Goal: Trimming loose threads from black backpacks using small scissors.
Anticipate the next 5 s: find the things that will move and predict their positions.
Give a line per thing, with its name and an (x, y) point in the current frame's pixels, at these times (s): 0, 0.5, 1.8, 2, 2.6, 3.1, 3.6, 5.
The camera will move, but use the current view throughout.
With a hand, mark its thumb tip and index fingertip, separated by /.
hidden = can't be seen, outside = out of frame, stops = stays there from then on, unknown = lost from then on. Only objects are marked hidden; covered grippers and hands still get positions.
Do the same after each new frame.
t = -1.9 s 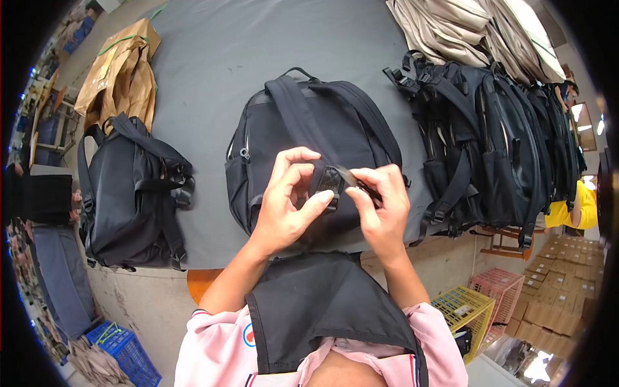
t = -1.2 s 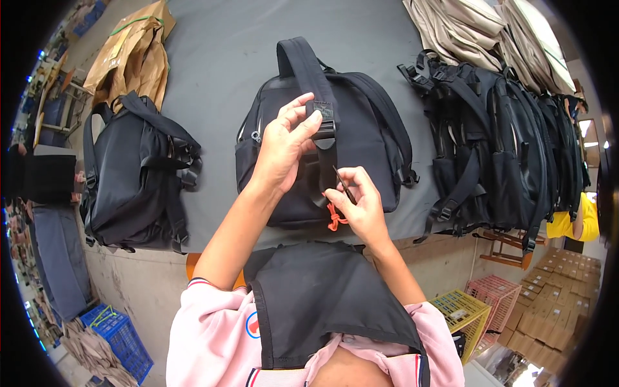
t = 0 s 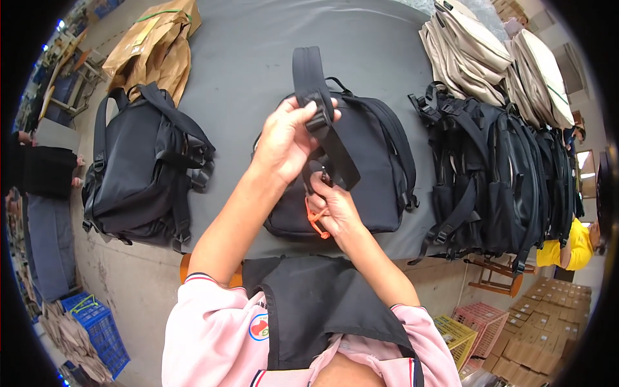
black backpack: (336, 163) (336, 163) (321, 155) (322, 155) (325, 154) (326, 156) (330, 158) (340, 163)
small thread scissors with orange cord: (325, 180) (387, 174) (350, 185) (342, 182) (345, 184) (341, 187) (340, 162) (368, 205)
left hand: (313, 103)/(319, 99) (316, 132)/(317, 126) (296, 155)/(312, 167) (301, 157)/(316, 170) (306, 157)/(320, 170) (307, 160)/(319, 172) (282, 144)/(296, 155) (342, 195)/(348, 197)
right hand: (313, 175)/(318, 180) (371, 169)/(367, 143) (341, 192)/(346, 175) (339, 188)/(340, 171) (338, 191)/(342, 175) (338, 192)/(341, 178) (331, 173)/(333, 153) (367, 211)/(373, 197)

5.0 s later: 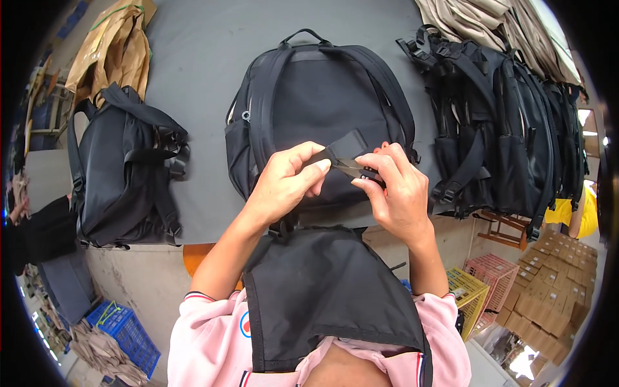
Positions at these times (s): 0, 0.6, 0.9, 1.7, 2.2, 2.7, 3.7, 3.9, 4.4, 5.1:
black backpack: (319, 124) (318, 124) (317, 124) (316, 123) (316, 122) (318, 123) (318, 124) (317, 123) (315, 123) (304, 127)
small thread scissors with orange cord: (360, 171) (359, 175) (361, 178) (380, 159) (380, 142) (367, 165) (365, 173) (365, 173) (373, 162) (334, 163)
left hand: (327, 162)/(334, 163) (326, 165)/(327, 175) (328, 160)/(330, 169) (327, 158)/(329, 169) (333, 167)/(346, 163) (336, 166)/(343, 168) (334, 181)/(339, 190) (333, 181)/(339, 190) (332, 163)/(338, 172) (256, 173)/(264, 160)
right hand: (359, 177)/(365, 161) (366, 183)/(367, 167) (359, 186)/(365, 169) (372, 167)/(376, 150) (357, 154)/(364, 152) (370, 172)/(373, 153) (370, 182)/(364, 163) (370, 182)/(366, 162) (376, 167)/(375, 151) (344, 159)/(330, 145)

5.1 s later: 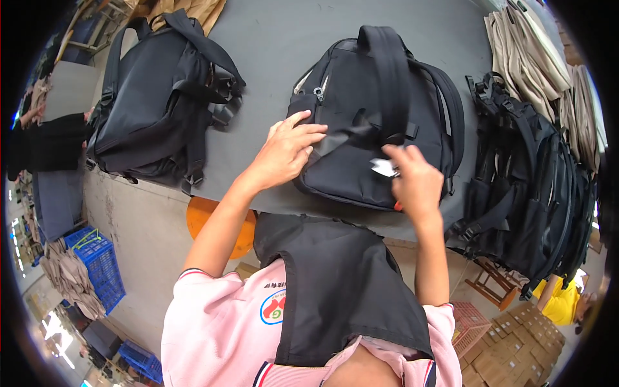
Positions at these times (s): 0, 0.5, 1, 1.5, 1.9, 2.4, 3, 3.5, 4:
black backpack: (372, 124) (407, 148) (431, 161) stops
small thread scissors with orange cord: (387, 168) (395, 251) (422, 253) (428, 242) (437, 244) (428, 241) (445, 255) (443, 237) (447, 241)
left hand: (308, 150)/(320, 140) (373, 186)/(370, 176) (427, 189)/(434, 182) (417, 226)/(431, 199) (414, 225)/(431, 208) (419, 215)/(430, 208) (418, 216)/(419, 215) (414, 216)/(422, 218) (415, 218)/(423, 219)
right hand: (397, 168)/(390, 150) (387, 231)/(397, 218) (423, 245)/(440, 238) (421, 226)/(436, 230) (426, 225)/(440, 231) (429, 237)/(444, 230) (437, 240)/(448, 239) (439, 242)/(448, 234) (443, 244)/(452, 236)

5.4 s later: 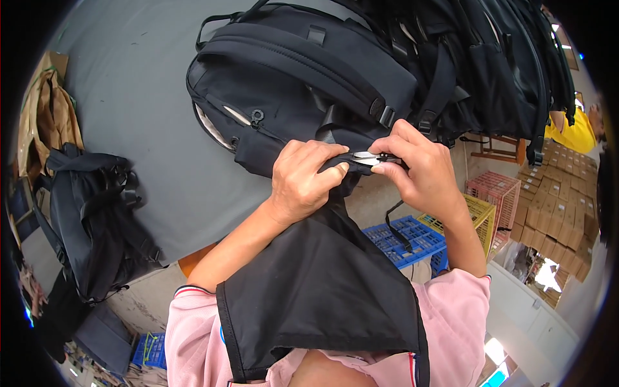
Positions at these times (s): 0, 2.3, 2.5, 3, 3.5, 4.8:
small thread scissors with orange cord: (377, 159) (396, 175) (379, 162) (375, 161) (380, 166) (377, 175)
left hand: (339, 165)/(339, 165) (331, 163)/(325, 167) (328, 162)/(324, 167) (322, 161)/(325, 164) (323, 160)/(323, 165) (320, 167)/(322, 168)
right hand: (381, 166)/(383, 151) (376, 161)/(375, 147) (379, 170)/(380, 155) (380, 166)/(381, 153) (381, 176)/(384, 160) (373, 181)/(378, 171)

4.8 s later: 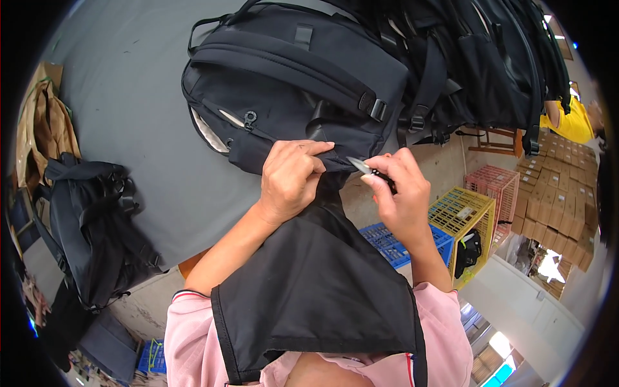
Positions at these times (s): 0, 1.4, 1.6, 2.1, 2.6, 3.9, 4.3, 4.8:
black backpack: (295, 95) (277, 95) (271, 97) (284, 84) (281, 81) (258, 91) (257, 92) (251, 95)
small thread scissors with orange cord: (370, 171) (382, 102) (381, 104) (388, 100) (391, 83) (344, 149) (358, 140) (366, 98)
left hand: (314, 166)/(315, 166) (350, 88)/(348, 74) (356, 74)/(351, 60) (359, 63)/(354, 75) (353, 58)/(338, 73) (265, 70)/(271, 99) (281, 76)/(281, 100) (276, 88)/(280, 98)
right hand: (367, 177)/(371, 167) (366, 92)/(370, 98) (359, 98)/(362, 96) (360, 113)/(365, 106) (373, 81)/(381, 82) (322, 160)/(325, 133) (333, 149)/(336, 130) (349, 102)/(349, 87)

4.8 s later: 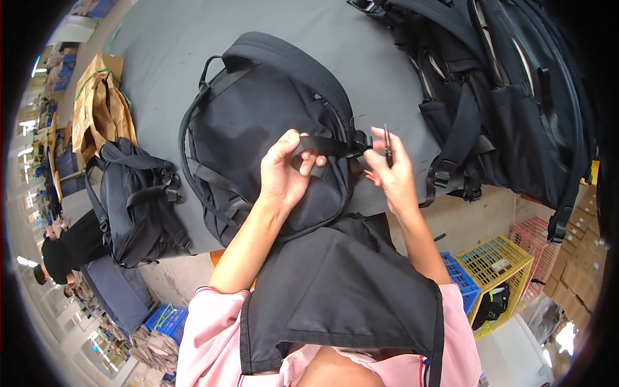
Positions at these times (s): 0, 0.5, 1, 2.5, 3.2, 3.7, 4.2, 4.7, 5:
small thread scissors with orange cord: (388, 147) (384, 124) (365, 137) (368, 145) (365, 152) (363, 153) (336, 118) (359, 87) (411, 111)
left hand: (292, 135)/(295, 145) (298, 137)/(303, 131) (319, 145)/(311, 134) (340, 159)/(324, 165) (321, 149)/(344, 150) (320, 149)/(341, 147) (351, 163)/(355, 163) (370, 172)/(362, 157) (354, 161)/(349, 146)
right hand: (367, 150)/(374, 132) (360, 131)/(355, 123) (323, 155)/(345, 128) (352, 149)/(357, 147) (363, 155)/(368, 137) (362, 159)/(365, 143) (325, 125)/(327, 101) (344, 94)/(334, 105) (389, 106)/(378, 104)

